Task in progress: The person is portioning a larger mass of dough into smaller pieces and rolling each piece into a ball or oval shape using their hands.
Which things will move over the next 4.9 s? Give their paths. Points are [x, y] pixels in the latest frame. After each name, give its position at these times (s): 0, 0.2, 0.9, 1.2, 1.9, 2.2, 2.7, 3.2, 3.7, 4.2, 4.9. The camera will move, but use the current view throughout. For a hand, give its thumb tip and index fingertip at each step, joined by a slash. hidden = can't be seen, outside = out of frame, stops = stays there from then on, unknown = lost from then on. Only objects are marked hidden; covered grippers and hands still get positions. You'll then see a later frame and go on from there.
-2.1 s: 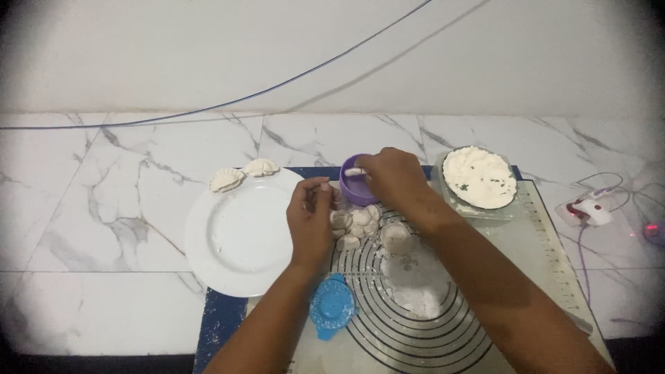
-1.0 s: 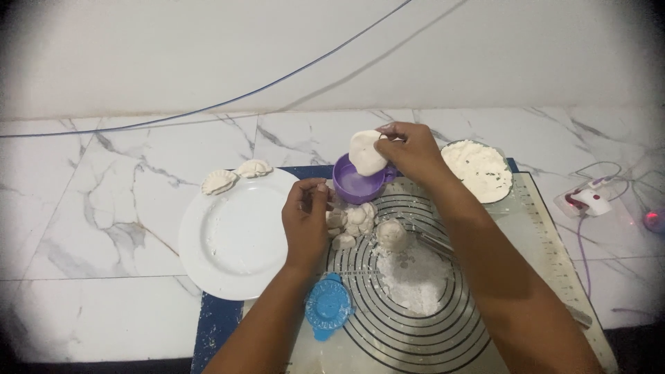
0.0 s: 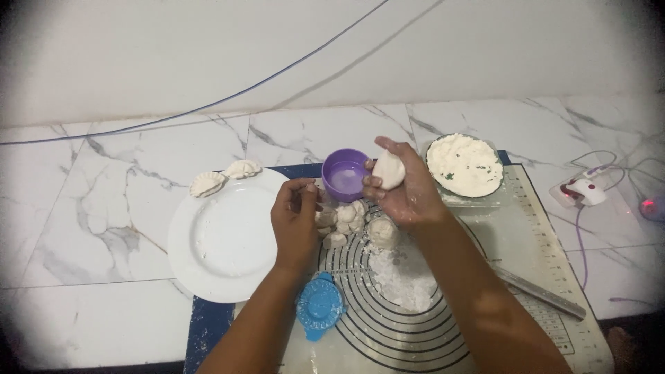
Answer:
small piece of white dough: [389, 170] [388, 188] [407, 206] [406, 208] [404, 205] [399, 208] [391, 192] [401, 205] [393, 210] [402, 208] [400, 211]
right hand: [390, 141]/[379, 140] [394, 162]/[377, 153] [420, 169]/[404, 187] [414, 170]/[407, 200] [407, 173]/[399, 179] [400, 174]/[391, 180] [411, 173]/[391, 165] [406, 174]/[398, 189] [395, 186]/[379, 187] [388, 185]/[389, 200] [411, 174]/[403, 198]

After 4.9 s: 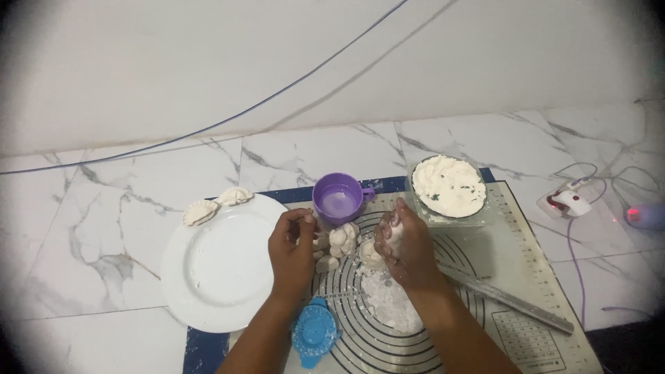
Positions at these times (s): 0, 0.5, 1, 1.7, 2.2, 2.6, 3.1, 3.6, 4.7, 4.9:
small piece of white dough: [395, 236] [385, 230] [383, 232] [397, 243] [391, 237] [376, 227] [393, 236] [377, 225] [398, 229] [400, 245]
right hand: [405, 198]/[398, 223] [390, 217]/[382, 202] [397, 198]/[388, 212] [397, 202]/[399, 228] [398, 205]/[391, 215] [393, 200]/[379, 203] [404, 200]/[396, 219] [387, 208]/[379, 194] [408, 203]/[402, 207] [407, 202]/[404, 233]

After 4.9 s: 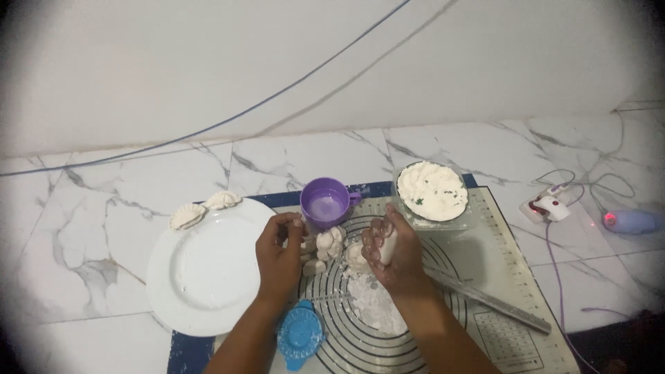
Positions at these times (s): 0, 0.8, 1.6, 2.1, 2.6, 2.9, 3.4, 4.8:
small piece of white dough: [388, 246] [387, 242] [379, 239] [384, 251] [315, 253] [283, 234] [286, 255] [281, 259]
left hand: [298, 224]/[302, 220] [297, 224]/[302, 220] [299, 224]/[304, 221] [303, 226]/[307, 222] [338, 245]/[330, 228] [289, 228]/[287, 209] [288, 213]/[289, 244] [271, 212]/[275, 246]
right hand: [394, 203]/[391, 234] [394, 203]/[388, 234] [387, 206]/[381, 225] [397, 201]/[391, 237] [378, 205]/[337, 201] [389, 201]/[360, 201] [379, 203]/[360, 210] [372, 209]/[359, 213]

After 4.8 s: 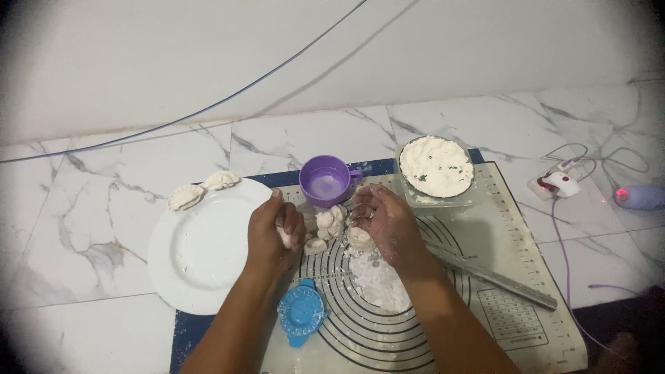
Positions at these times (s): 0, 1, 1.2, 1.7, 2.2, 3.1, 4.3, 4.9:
small piece of white dough: [284, 235] [295, 212] [289, 207] [286, 231] [280, 213] [290, 210] [291, 215] [285, 217]
left hand: [273, 188]/[277, 222] [284, 194]/[298, 187] [278, 192]/[288, 183] [273, 187]/[280, 218] [275, 193]/[282, 186] [281, 181]/[288, 187] [285, 186]/[288, 189] [282, 190]/[283, 194]

